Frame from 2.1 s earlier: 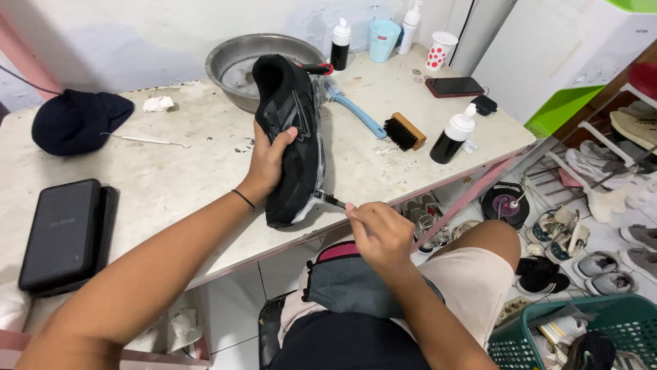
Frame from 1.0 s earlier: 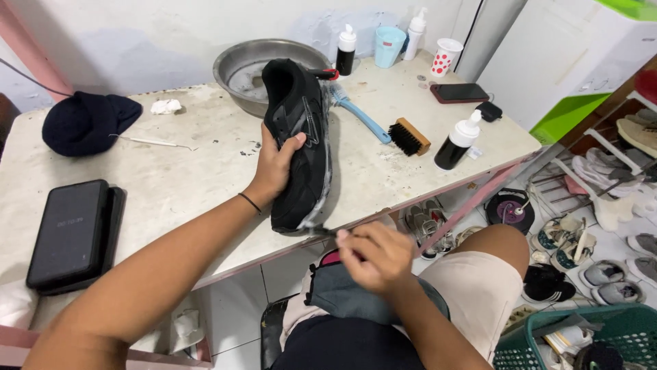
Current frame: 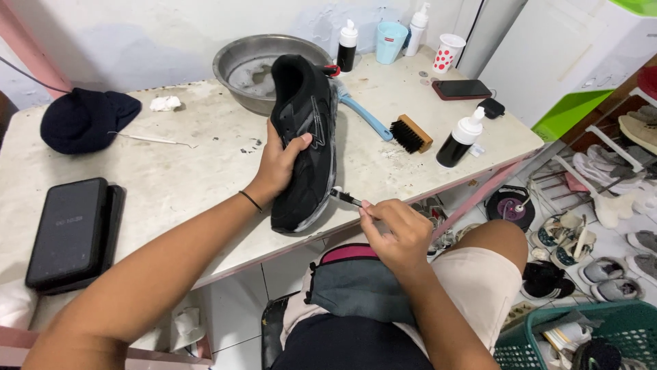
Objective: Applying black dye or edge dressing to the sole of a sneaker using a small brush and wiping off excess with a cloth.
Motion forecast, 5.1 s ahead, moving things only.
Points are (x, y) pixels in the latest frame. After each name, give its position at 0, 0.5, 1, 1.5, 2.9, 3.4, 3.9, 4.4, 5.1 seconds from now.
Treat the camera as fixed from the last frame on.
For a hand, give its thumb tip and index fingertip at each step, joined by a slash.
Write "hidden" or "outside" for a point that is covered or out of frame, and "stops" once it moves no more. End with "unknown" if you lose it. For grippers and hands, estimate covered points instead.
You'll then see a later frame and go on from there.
black sneaker: (305, 146) (324, 164) (329, 176) (328, 180) (332, 190) (334, 190) (334, 190) (331, 187) (333, 193)
small black toothbrush: (357, 202) (364, 205) (358, 215) (364, 211) (420, 183) (412, 187) (415, 187) (411, 193) (407, 191)
left hand: (307, 132)/(293, 112) (328, 153)/(322, 121) (327, 166)/(337, 134) (328, 174)/(339, 146) (339, 188)/(352, 143) (339, 185)/(353, 141) (339, 185)/(353, 140) (331, 183)/(342, 143) (341, 189)/(355, 142)
right hand: (363, 207)/(365, 216) (365, 204)/(369, 213) (362, 221)/(370, 227) (367, 213)/(371, 221) (423, 183)/(425, 189) (416, 186)/(415, 196) (418, 185)/(421, 194) (421, 186)/(418, 196) (413, 187)/(415, 199)

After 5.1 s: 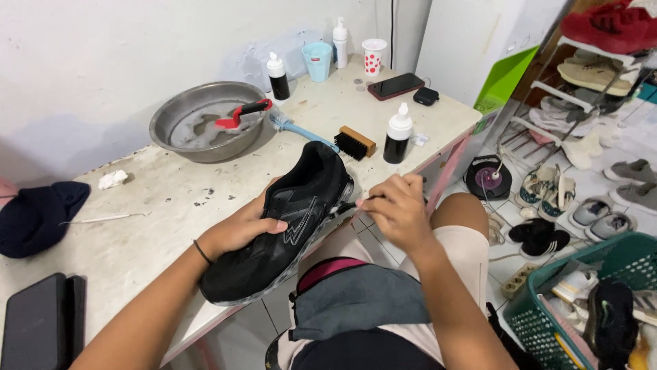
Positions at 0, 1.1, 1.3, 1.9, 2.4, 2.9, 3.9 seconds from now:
black sneaker: (285, 227) (287, 224) (289, 229) (274, 209) (276, 217) stops
small black toothbrush: (355, 205) (356, 199) (357, 200) (390, 173) (371, 186) (374, 187) (377, 186)
left hand: (289, 222)/(296, 171) (289, 220)/(291, 175) (290, 223)/(300, 178) (268, 210)/(278, 193) (274, 212)/(283, 190) (279, 213)/(286, 187) (277, 212)/(288, 195)
right hand: (360, 200)/(365, 211) (367, 193)/(366, 202) (365, 194)/(366, 204) (392, 178)/(386, 173) (376, 191)/(372, 185) (380, 190)/(377, 190) (383, 194)/(377, 182)

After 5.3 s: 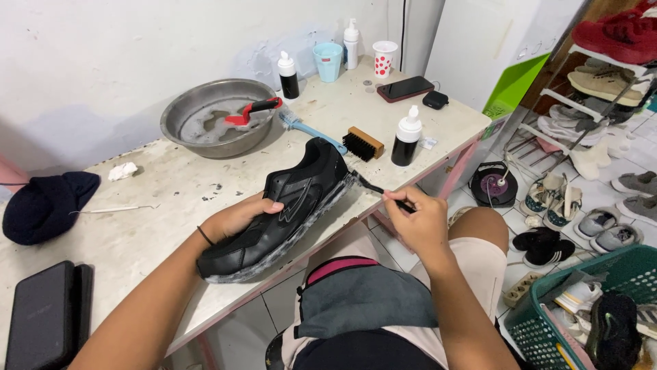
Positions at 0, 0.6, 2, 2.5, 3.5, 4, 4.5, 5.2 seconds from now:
small black toothbrush: (382, 191) (374, 199) (359, 206) (334, 226) (359, 207) (345, 225) (316, 250) (320, 241)
right hand: (387, 195)/(385, 199) (383, 204)/(382, 211) (365, 214)/(366, 220) (344, 230)/(345, 237) (371, 216)/(369, 219) (352, 230)/(355, 238) (324, 252)/(332, 261) (323, 243)/(329, 249)

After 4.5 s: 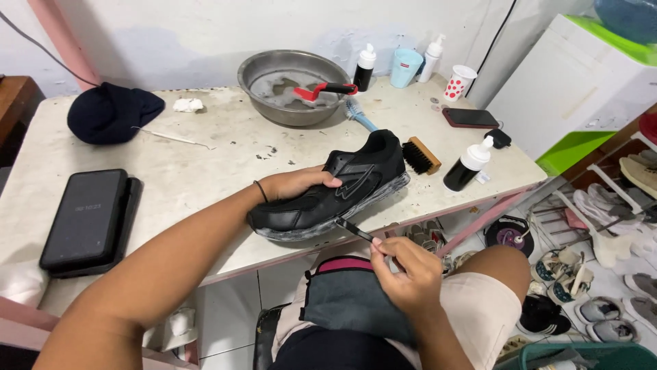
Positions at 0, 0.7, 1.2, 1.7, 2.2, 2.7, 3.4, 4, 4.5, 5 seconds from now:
black sneaker: (336, 192) (334, 189) (332, 171) (325, 165) (325, 163) (321, 165) (327, 170) (339, 188) (341, 194) (344, 199)
small black toothbrush: (365, 237) (370, 231) (351, 241) (367, 226) (351, 242) (361, 238) (369, 239) (363, 240) (369, 238) (376, 220)
left hand: (338, 181)/(350, 183) (342, 192)/(354, 182) (332, 161)/(339, 152) (320, 155)/(320, 136) (319, 150)/(311, 130) (316, 150)/(306, 127) (325, 154)/(316, 129) (339, 177)/(347, 168) (344, 186)/(357, 165) (356, 195)/(359, 160)
right hand: (373, 243)/(379, 253) (372, 234)/(376, 241) (358, 246)/(364, 254) (373, 234)/(378, 239) (361, 244)/(367, 255) (369, 239)/(372, 255) (377, 243)/(379, 249) (368, 245)/(372, 250) (378, 241)/(384, 251) (370, 227)/(375, 234)

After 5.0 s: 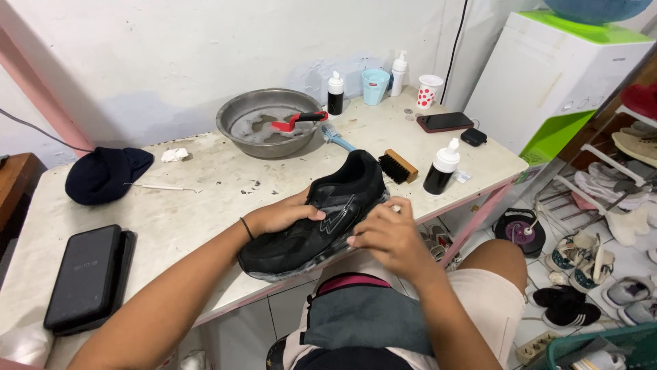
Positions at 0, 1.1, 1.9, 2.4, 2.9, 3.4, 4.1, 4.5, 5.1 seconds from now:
black sneaker: (322, 219) (320, 213) (321, 224) (322, 221) (317, 208) (317, 203) (314, 200) (309, 189) (309, 188)
small black toothbrush: (354, 234) (398, 199) (415, 207) (417, 205) (359, 232) (373, 218) (366, 218) (345, 240) (341, 248)
left hand: (331, 213)/(334, 179) (326, 211)/(336, 180) (327, 216)/(336, 183) (327, 216)/(335, 181) (320, 200)/(326, 185) (310, 198)/(320, 200) (311, 194)/(321, 187) (303, 181)/(311, 166) (304, 178)/(305, 157)
right hand: (350, 241)/(356, 248) (406, 198)/(411, 203) (419, 208)/(424, 211) (419, 207)/(424, 210) (366, 233)/(368, 241) (385, 220)/(381, 227) (374, 227)/(373, 232) (351, 245)/(350, 248) (346, 250)/(346, 257)

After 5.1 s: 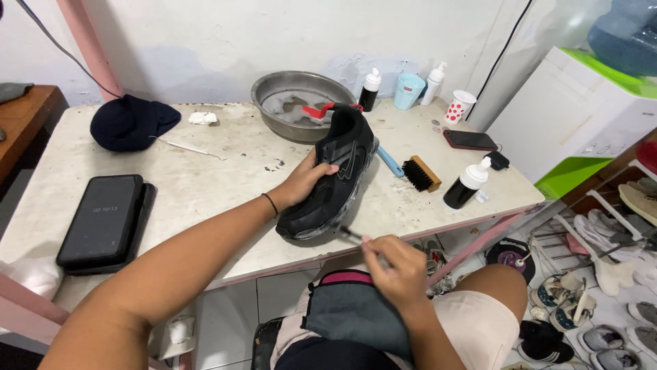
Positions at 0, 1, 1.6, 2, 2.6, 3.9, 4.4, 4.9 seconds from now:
black sneaker: (336, 177) (336, 179) (337, 179) (340, 182) (339, 193) (344, 205) stops
small black toothbrush: (361, 241) (349, 242) (360, 235) (356, 236) (356, 234) (418, 206) (394, 213) (445, 204)
left hand: (335, 165)/(336, 145) (347, 168)/(327, 143) (350, 170)/(327, 144) (350, 172)/(339, 146) (350, 183)/(350, 172) (360, 202)/(365, 173) (357, 199)/(361, 176) (350, 202)/(356, 183)
right hand: (366, 244)/(365, 250) (362, 243)/(358, 252) (372, 236)/(368, 245) (372, 235)/(366, 242) (369, 239)/(365, 245) (425, 202)/(423, 210) (403, 214)/(403, 220) (443, 205)/(442, 204)

